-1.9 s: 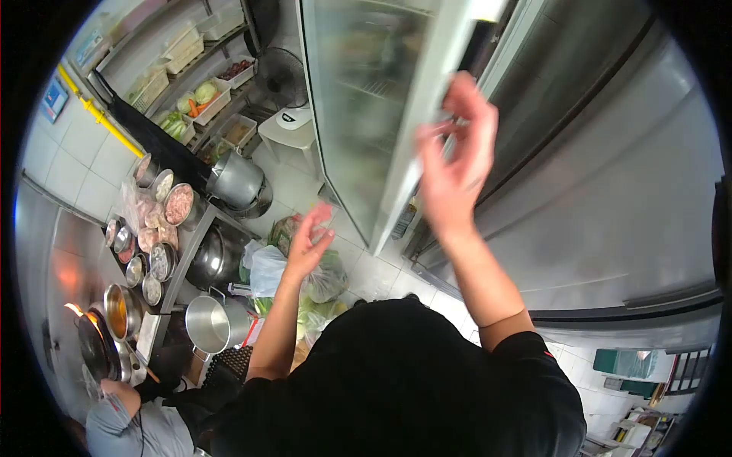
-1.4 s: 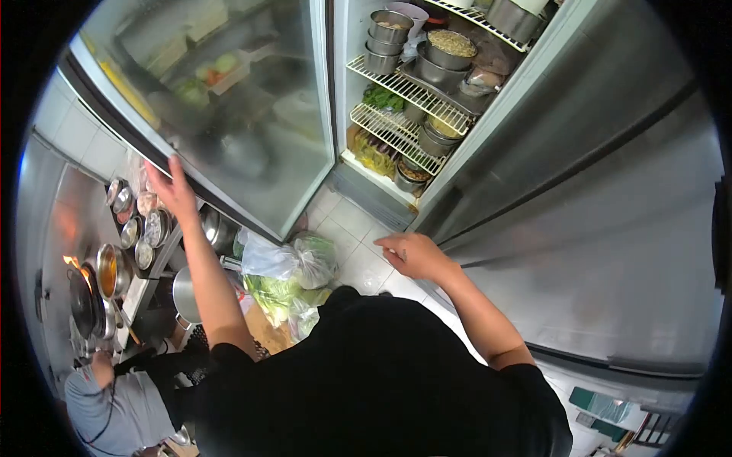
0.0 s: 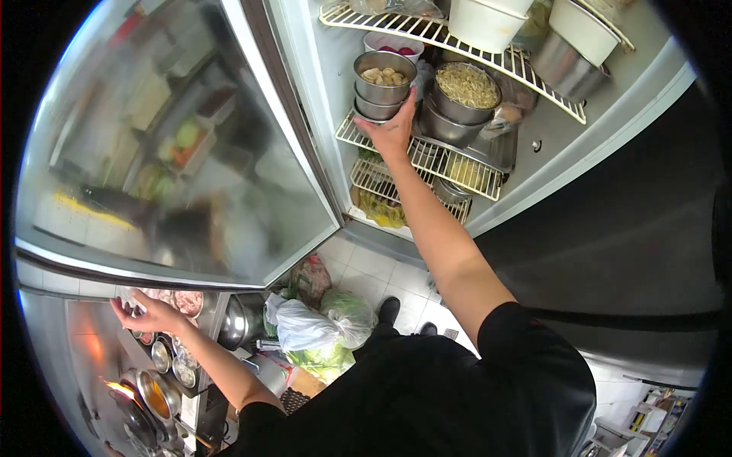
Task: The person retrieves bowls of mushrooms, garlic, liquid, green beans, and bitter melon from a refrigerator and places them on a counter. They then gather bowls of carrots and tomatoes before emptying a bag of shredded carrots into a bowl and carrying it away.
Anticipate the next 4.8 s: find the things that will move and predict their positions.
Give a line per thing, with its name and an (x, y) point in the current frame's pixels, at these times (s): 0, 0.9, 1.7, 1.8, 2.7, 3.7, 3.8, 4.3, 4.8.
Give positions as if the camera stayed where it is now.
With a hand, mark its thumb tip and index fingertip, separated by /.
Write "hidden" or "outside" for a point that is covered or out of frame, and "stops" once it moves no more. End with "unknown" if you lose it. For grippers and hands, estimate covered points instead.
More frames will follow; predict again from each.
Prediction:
stack of steel bowls with mushrooms: (382, 86) (404, 190) (528, 442) outside outside outside outside hidden hidden
left hand: (129, 288)/(113, 300) (363, 197)/(377, 191) (521, 430)/(527, 411) (537, 456)/(542, 444) (484, 381)/(484, 372) (419, 344)/(414, 336) (409, 340)/(403, 332) (352, 379)/(350, 375) (406, 252)/(408, 245)
right hand: (359, 121)/(418, 89) (390, 233)/(441, 181) (512, 452)/(527, 432) outside outside outside outside (458, 450)/(460, 447) (462, 390)/(463, 381)

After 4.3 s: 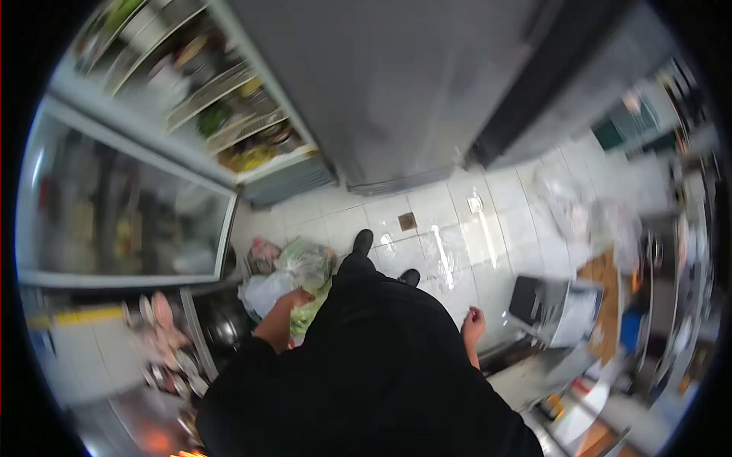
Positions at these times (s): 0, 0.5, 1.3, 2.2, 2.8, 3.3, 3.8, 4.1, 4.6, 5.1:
stacked steel bowls with minced garlic: (259, 91) (259, 91) (245, 93) (211, 139) (249, 204) (415, 209) (536, 294) (541, 337) (515, 393) (493, 442)
steel bowl of white liquid: hidden hidden hidden (246, 98) (306, 186) (475, 257) (515, 373) (488, 404) outside outside
left hand: (313, 299)/(312, 299) (240, 150)/(245, 147) (235, 98)/(237, 98) (198, 154)/(203, 152) (230, 215)/(231, 209) (392, 199)/(400, 195) (536, 270)/(535, 274) (548, 311)/(545, 310) (529, 382)/(524, 384) (503, 435)/(502, 436)
right hand: (471, 313)/(471, 308) (355, 216)/(349, 206) (245, 113)/(246, 113) (254, 105)/(259, 105) (326, 191)/(331, 190) (481, 281)/(483, 283) (494, 385)/(492, 384) (462, 410)/(460, 410) (404, 449)/(403, 448) outside

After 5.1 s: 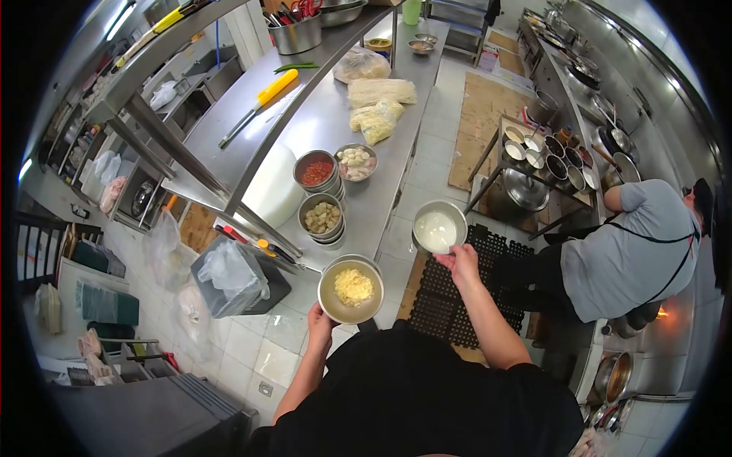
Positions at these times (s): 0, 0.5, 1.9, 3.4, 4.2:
stacked steel bowls with minced garlic: (350, 289) (375, 249) (383, 209) (366, 174) hidden
steel bowl of white liquid: (439, 227) (425, 158) (421, 77) (421, 77) hidden
left hand: (333, 304)/(336, 298) (352, 258)/(350, 263) (371, 219)/(368, 213) (363, 258)/(368, 258) (377, 436)/(378, 433)
right hand: (452, 245)/(453, 247) (434, 170)/(431, 169) (430, 90)/(429, 91) (374, 141)/(378, 141) (383, 298)/(389, 292)

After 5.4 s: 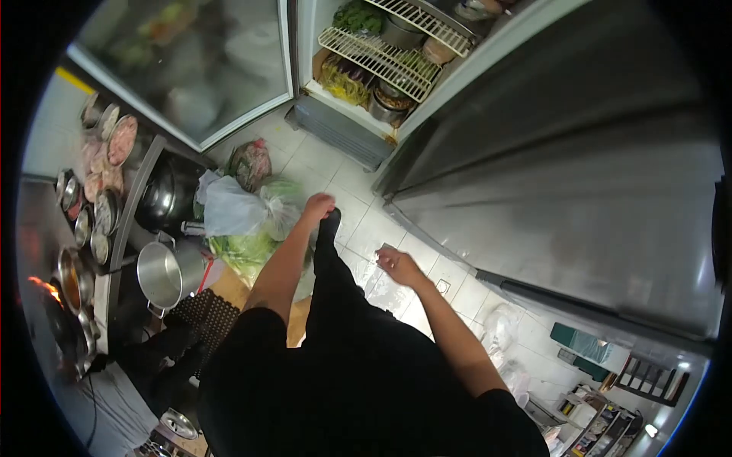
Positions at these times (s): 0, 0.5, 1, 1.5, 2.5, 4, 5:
stacked steel bowls with green beans: (390, 102) (391, 94) (392, 94) (380, 99) (308, 180) (396, 449) outside
stacked steel bowls with sliced bitter melon: (403, 31) (399, 30) (396, 29) (392, 29) (398, 87) outside outside
left hand: (332, 198)/(332, 200) (378, 108)/(372, 110) (380, 107)/(377, 106) (368, 115)/(365, 114) (293, 205)/(293, 198) (402, 440)/(402, 439) outside
right hand: (379, 261)/(378, 253) (387, 210)/(389, 205) (374, 171)/(374, 170) (414, 31)/(412, 42) (411, 120)/(405, 116) outside outside

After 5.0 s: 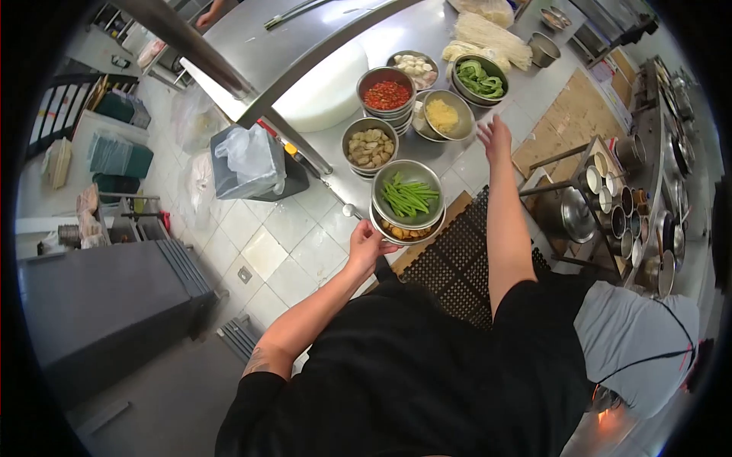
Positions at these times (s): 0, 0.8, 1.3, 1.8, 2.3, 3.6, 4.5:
stacked steel bowls with green beans: (407, 201) (403, 173) (390, 156) hidden hidden hidden hidden
left hand: (383, 223)/(381, 227) (380, 213)/(380, 210) (271, 315)/(275, 309) (255, 399)/(257, 396) (294, 419)/(296, 416) outside outside
right hand: (496, 116)/(492, 119) (446, 169)/(423, 176) (431, 184)/(420, 183) (332, 256)/(339, 260) (193, 368)/(197, 367) outside outside

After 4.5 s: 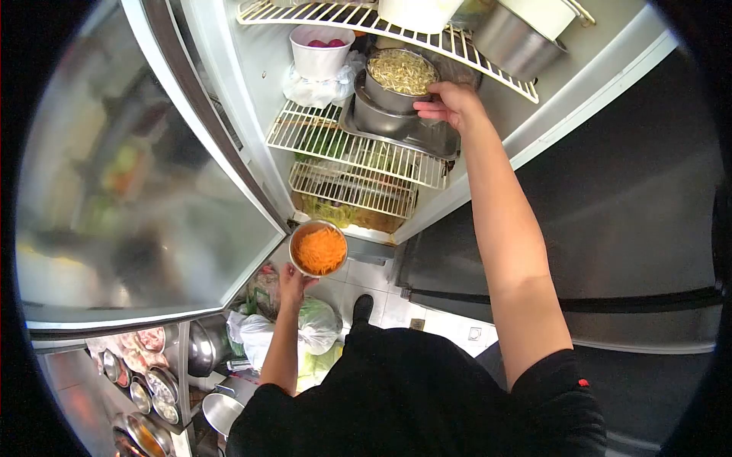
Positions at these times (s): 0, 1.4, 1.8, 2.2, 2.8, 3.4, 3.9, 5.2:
stacked steel bowls with shredded carrots: (318, 249) (324, 272) (323, 275) (327, 274) (330, 272) (362, 264) (411, 271) (473, 313)
left hand: (302, 265)/(302, 265) (308, 288)/(307, 283) (308, 292)/(307, 287) (310, 290)/(309, 287) (313, 288)/(311, 288) (333, 278)/(333, 277) (372, 303)/(373, 292) (437, 212)/(422, 171)
right hand: (429, 85)/(427, 89) (432, 73)/(426, 74) (430, 79)/(424, 79) (441, 81)/(435, 82) (441, 151)/(435, 145) (407, 242)/(377, 248) (454, 254)/(419, 246) (516, 301)/(491, 290)

